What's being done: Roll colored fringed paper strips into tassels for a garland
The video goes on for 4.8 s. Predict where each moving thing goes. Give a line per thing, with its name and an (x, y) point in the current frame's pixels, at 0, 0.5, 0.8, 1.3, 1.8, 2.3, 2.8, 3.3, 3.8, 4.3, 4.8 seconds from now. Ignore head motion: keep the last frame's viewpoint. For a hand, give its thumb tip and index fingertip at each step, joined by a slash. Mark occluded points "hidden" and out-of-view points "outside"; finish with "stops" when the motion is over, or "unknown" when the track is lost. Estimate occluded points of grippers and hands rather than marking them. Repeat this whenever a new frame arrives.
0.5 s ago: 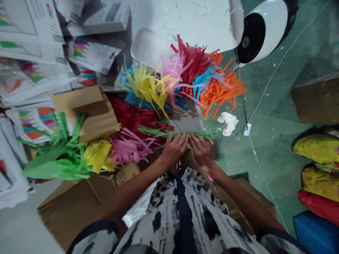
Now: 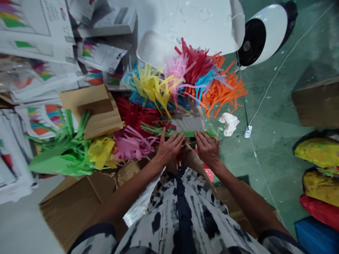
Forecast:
left hand: (181, 145)/(186, 138) (189, 141)/(190, 137) (188, 137)/(188, 137) (188, 136)/(188, 134) (183, 135)/(182, 135) (182, 131)/(177, 132) (187, 138)/(190, 135) (186, 138)/(189, 135) (187, 135)/(186, 134) (183, 131)/(180, 130) (182, 137)/(187, 133)
right hand: (198, 142)/(193, 133) (198, 139)/(195, 133) (198, 136)/(196, 133) (196, 137)/(193, 133) (199, 134)/(199, 135) (199, 133)/(200, 135) (196, 138)/(192, 135) (203, 137)/(198, 132) (195, 133)/(195, 134) (197, 131)/(198, 132) (199, 133)/(194, 132)

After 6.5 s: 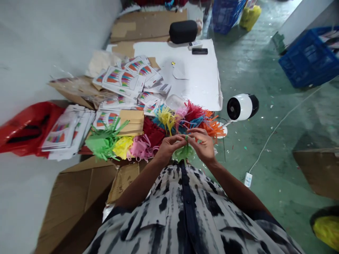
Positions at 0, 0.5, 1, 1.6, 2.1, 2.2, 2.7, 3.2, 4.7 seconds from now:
light green paper tassel: (183, 150) (176, 141) (161, 130) (133, 114) (128, 112) (131, 115) (156, 122) (162, 138) (166, 145)
left hand: (188, 142)/(185, 144) (164, 122)/(163, 124) (166, 126)/(165, 129) (138, 111)/(140, 114) (134, 107)/(136, 109) (139, 109)/(140, 111) (159, 123)/(160, 124) (170, 137)/(171, 138) (173, 144)/(173, 146)
right hand: (188, 136)/(185, 138) (190, 144)/(191, 145) (166, 121)/(168, 125) (176, 105)/(176, 106) (161, 100)/(163, 103) (153, 103)/(155, 106) (164, 118)/(167, 123) (174, 132)/(176, 134) (176, 141)/(178, 144)

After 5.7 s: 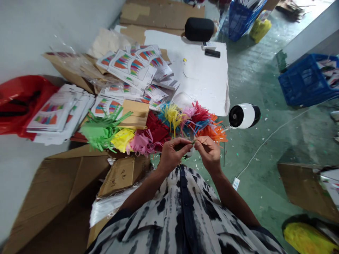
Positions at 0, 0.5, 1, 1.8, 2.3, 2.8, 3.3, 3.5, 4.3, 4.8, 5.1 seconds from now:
light green paper tassel: (191, 145) (187, 148) (168, 142) (163, 119) stops
light green fringed paper sheet: hidden hidden hidden (84, 129) (73, 121) (22, 108) (67, 109) (96, 125) (98, 131) (102, 123) (116, 118)
stack of green fringed paper: (101, 131) (101, 131) (101, 131) (101, 131) (101, 131) (101, 131) (101, 131) (101, 131) (64, 136) (46, 133) (44, 132)
left hand: (196, 146)/(191, 145) (190, 148)/(190, 150) (159, 145)/(163, 146) (72, 123)/(73, 127) (50, 109)/(54, 117) outside (45, 93)/(58, 105) (92, 125)/(98, 134) (15, 124)/(23, 124) outside outside
right hand: (196, 142)/(194, 144) (191, 147)/(191, 149) (163, 137)/(163, 139) (162, 134)/(155, 129) (154, 136)/(148, 130) (140, 136)/(133, 131) (110, 122)/(113, 118) (102, 119)/(106, 127) (98, 127)/(107, 128) (108, 113)/(112, 114) (126, 108)/(122, 109)

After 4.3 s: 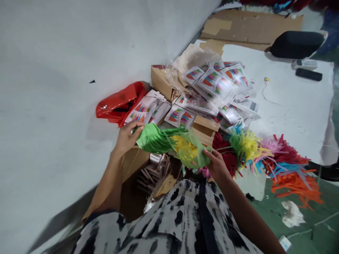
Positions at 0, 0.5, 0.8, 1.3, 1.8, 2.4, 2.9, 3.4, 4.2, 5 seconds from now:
light green fringed paper sheet: (198, 151) (210, 148) (226, 147) (251, 160) (265, 183) (284, 196) (295, 205) (310, 223) (262, 188) (260, 187)
stack of green fringed paper: (154, 138) (148, 135) (143, 132) (166, 139) (161, 134) (162, 136) stops
left hand: (144, 128)/(145, 128) (132, 124)/(132, 123) (129, 118)/(129, 117) (169, 133)/(170, 133) (163, 129)/(163, 130) (193, 140)/(191, 134) (308, 206)/(287, 200) (329, 246)/(309, 229) (250, 188)/(250, 188) (244, 191)/(247, 190)
right hand: (204, 150)/(203, 149) (226, 143)/(221, 141) (247, 143)/(238, 141) (272, 161)/(261, 157) (280, 183)/(277, 182) (300, 202)/(290, 193) (307, 223)/(291, 211) (325, 240)/(323, 239) (269, 204)/(265, 200) (262, 205)/(260, 193)

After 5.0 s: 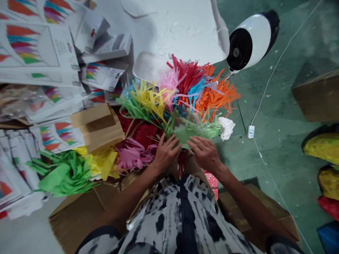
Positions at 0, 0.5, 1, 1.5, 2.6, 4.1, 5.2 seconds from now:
left hand: (180, 150)/(183, 146) (178, 151)/(182, 147) (179, 148)/(182, 147) (176, 136)/(174, 137) (189, 149)/(190, 136) (187, 141)/(189, 135) (177, 132)/(175, 134)
right hand: (196, 150)/(189, 141) (199, 149)/(196, 137) (196, 145)/(195, 146) (194, 132)/(195, 135) (191, 127)/(195, 133) (196, 141)/(192, 136) (193, 132)/(195, 133)

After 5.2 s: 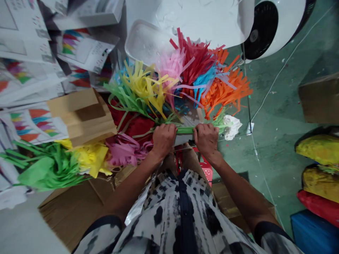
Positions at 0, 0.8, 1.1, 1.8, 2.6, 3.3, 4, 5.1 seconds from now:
left hand: (177, 129)/(174, 130) (180, 143)/(186, 135) (165, 143)/(173, 136) (181, 136)/(183, 134) (177, 130)/(173, 130) (170, 137)/(175, 131) (182, 132)/(183, 129) (179, 135)/(183, 130)
right hand: (194, 129)/(196, 131) (200, 143)/(194, 135) (196, 138)/(190, 130) (194, 135)/(189, 130) (193, 129)/(196, 129) (200, 136)/(194, 132) (192, 129)/(192, 130) (195, 129)/(190, 128)

